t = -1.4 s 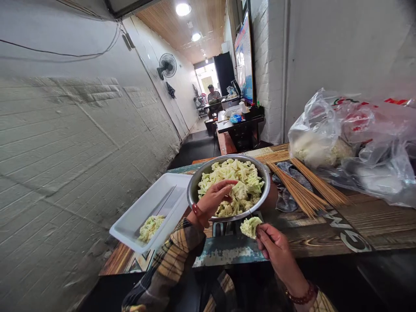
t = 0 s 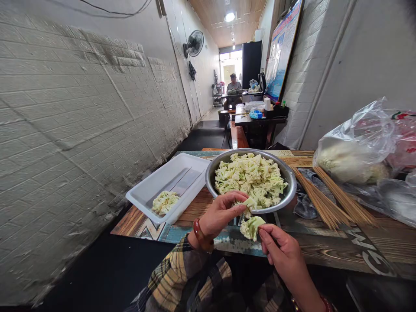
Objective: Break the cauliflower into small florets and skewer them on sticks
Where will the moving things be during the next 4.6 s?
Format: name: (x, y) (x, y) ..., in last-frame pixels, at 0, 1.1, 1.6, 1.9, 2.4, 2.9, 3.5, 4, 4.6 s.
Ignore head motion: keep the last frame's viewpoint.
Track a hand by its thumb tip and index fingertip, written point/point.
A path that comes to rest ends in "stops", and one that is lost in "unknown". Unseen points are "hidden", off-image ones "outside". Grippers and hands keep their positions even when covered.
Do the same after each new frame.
skewer with cauliflower: (253, 228) (257, 221) (255, 224) (257, 220) (254, 226) (255, 226) (256, 226) (256, 227) (261, 228)
left hand: (248, 207)/(251, 206) (255, 205)/(254, 201) (251, 196)/(248, 191) (254, 202)/(251, 196) (249, 201)/(246, 195) (249, 205)/(244, 198) (250, 204)/(247, 199) (249, 209)/(248, 217) (251, 210)/(247, 220)
right hand: (259, 230)/(254, 234) (264, 226)/(258, 228) (263, 229)/(257, 230) (264, 225)/(259, 226) (261, 230)/(256, 230) (262, 231)/(256, 232) (263, 231)/(258, 231) (265, 232)/(259, 231) (269, 234)/(264, 232)

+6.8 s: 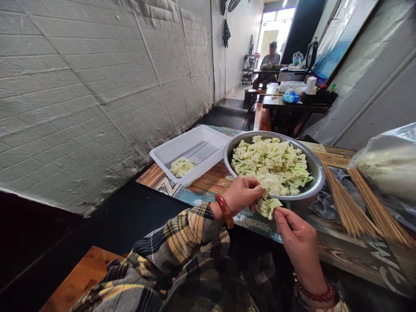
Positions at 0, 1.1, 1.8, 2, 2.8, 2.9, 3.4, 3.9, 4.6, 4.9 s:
skewer with cauliflower: (269, 207) (269, 205) (276, 205) (278, 204) (273, 204) (273, 205) (277, 205) (279, 207) (281, 206) (279, 203)
cauliflower floret: (266, 188) (270, 188) (277, 188) (278, 190) (281, 195) (283, 194) (288, 192) stops
left hand: (264, 193)/(259, 199) (269, 193)/(264, 198) (266, 174)/(273, 184) (282, 194)/(275, 183) (280, 185)/(276, 188) (281, 187)/(277, 190) (282, 187)/(282, 191) (276, 190)/(279, 196) (276, 192)/(275, 198) (286, 188)/(288, 188)
right hand: (276, 214)/(271, 211) (275, 210)/(269, 209) (279, 208)/(275, 209) (277, 205)/(271, 207) (274, 212)/(268, 208) (275, 213)/(269, 208) (277, 212)/(273, 208) (279, 213)/(275, 210) (280, 212)/(275, 209) (281, 208)/(275, 207)

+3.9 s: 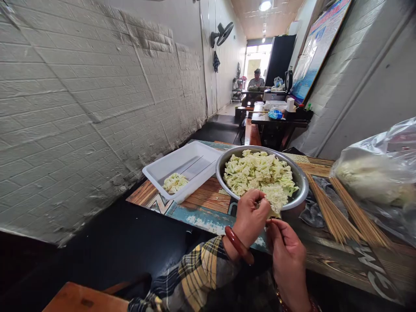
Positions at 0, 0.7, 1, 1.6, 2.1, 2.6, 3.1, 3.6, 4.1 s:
skewer with cauliflower: (270, 218) (271, 218) (269, 215) (270, 215) (269, 214) (270, 210) (258, 207) (257, 205) (264, 205)
cauliflower floret: (275, 204) (275, 203) (275, 202) (281, 199) (279, 203) (276, 198) (261, 191) (259, 189) (270, 194)
left hand: (264, 202)/(267, 208) (265, 204)/(264, 210) (272, 200)/(274, 200) (282, 198)/(277, 199) (277, 200)/(274, 205) (262, 185)/(269, 183) (258, 189)/(258, 185) (257, 187)/(257, 188) (265, 189)/(266, 196)
right hand: (269, 224)/(266, 222) (270, 223)/(266, 221) (271, 219)/(266, 219) (272, 221)/(266, 221) (268, 220)/(263, 221) (274, 215)/(270, 217) (258, 217)/(253, 213) (260, 215)/(253, 216) (265, 209)/(257, 213)

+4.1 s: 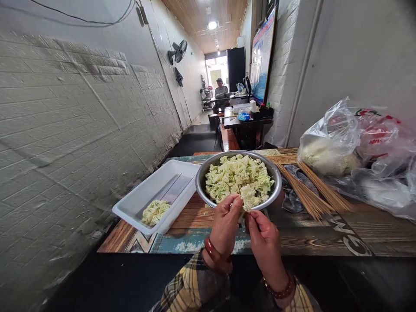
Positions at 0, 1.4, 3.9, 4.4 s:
skewer with cauliflower: (245, 212) (239, 213) (252, 224) (250, 223)
cauliflower floret: (246, 200) (237, 200) (258, 208) (256, 208)
left hand: (241, 197)/(244, 203) (230, 200)/(232, 209) (221, 188)/(222, 182) (221, 183)/(222, 184)
right hand: (247, 216)/(242, 221) (241, 218)/(238, 223) (256, 222)/(256, 227) (254, 222)/(254, 226)

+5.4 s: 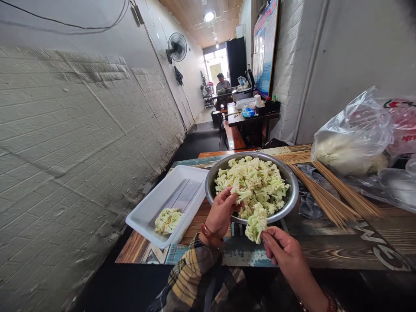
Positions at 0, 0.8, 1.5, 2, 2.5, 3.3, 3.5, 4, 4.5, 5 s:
skewer with cauliflower: (255, 230) (254, 229) (255, 229) (258, 229) (260, 230) (259, 229) (264, 235) (268, 244) (253, 258) (257, 251)
cauliflower floret: (259, 214) (257, 214) (257, 214) (260, 213) (262, 215) (262, 215) (268, 222) (275, 233) (256, 243) (260, 239)
cauliflower floret: (239, 194) (239, 196) (238, 199) (241, 201) (243, 204) (247, 210) (249, 220) (249, 233) (233, 242) (237, 235)
left hand: (240, 194)/(239, 191) (241, 197)/(241, 192) (243, 203)/(242, 198) (246, 203)/(244, 204) (251, 207)/(246, 207) (255, 218)/(253, 213) (257, 227)/(257, 220) (260, 243)/(259, 234) (243, 238)/(240, 245) (250, 237)/(247, 236)
right hand: (262, 233)/(261, 243) (260, 232)/(260, 244) (261, 232)/(260, 243) (267, 232)/(268, 245) (269, 234)/(271, 246) (267, 233)/(268, 245) (272, 240)/(270, 244) (273, 248)/(270, 248) (260, 261)/(261, 274) (259, 258)/(262, 269)

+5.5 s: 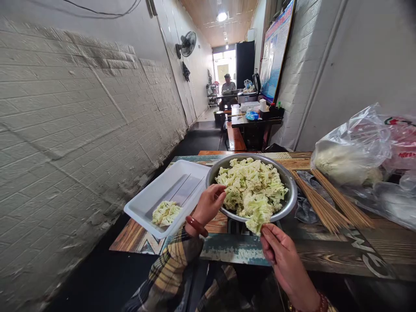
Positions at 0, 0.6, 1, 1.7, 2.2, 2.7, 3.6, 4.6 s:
skewer with cauliflower: (257, 222) (262, 222) (265, 226) (261, 227) (255, 233) (256, 229) stops
cauliflower floret: (263, 210) (268, 212) (271, 214) (266, 216) (259, 221) (260, 218) stops
cauliflower floret: (253, 205) (257, 204) (260, 206) (254, 211) (246, 215) (248, 214) stops
cauliflower floret: hidden hidden hidden (243, 195) (242, 194) (247, 197) (247, 198) (251, 199)
left hand: (226, 193)/(229, 190) (228, 197)/(229, 196) (228, 201)/(229, 199) (239, 190)/(239, 192) (244, 195)/(243, 189) (245, 197)/(247, 189) (249, 197)/(245, 195) (247, 200)/(245, 196)
right hand: (262, 229)/(261, 234) (267, 231)/(266, 234) (269, 233)/(269, 239) (265, 233)/(264, 242) (259, 237)/(259, 247) (260, 233)/(261, 245) (262, 234)/(262, 242) (263, 235)/(264, 244)

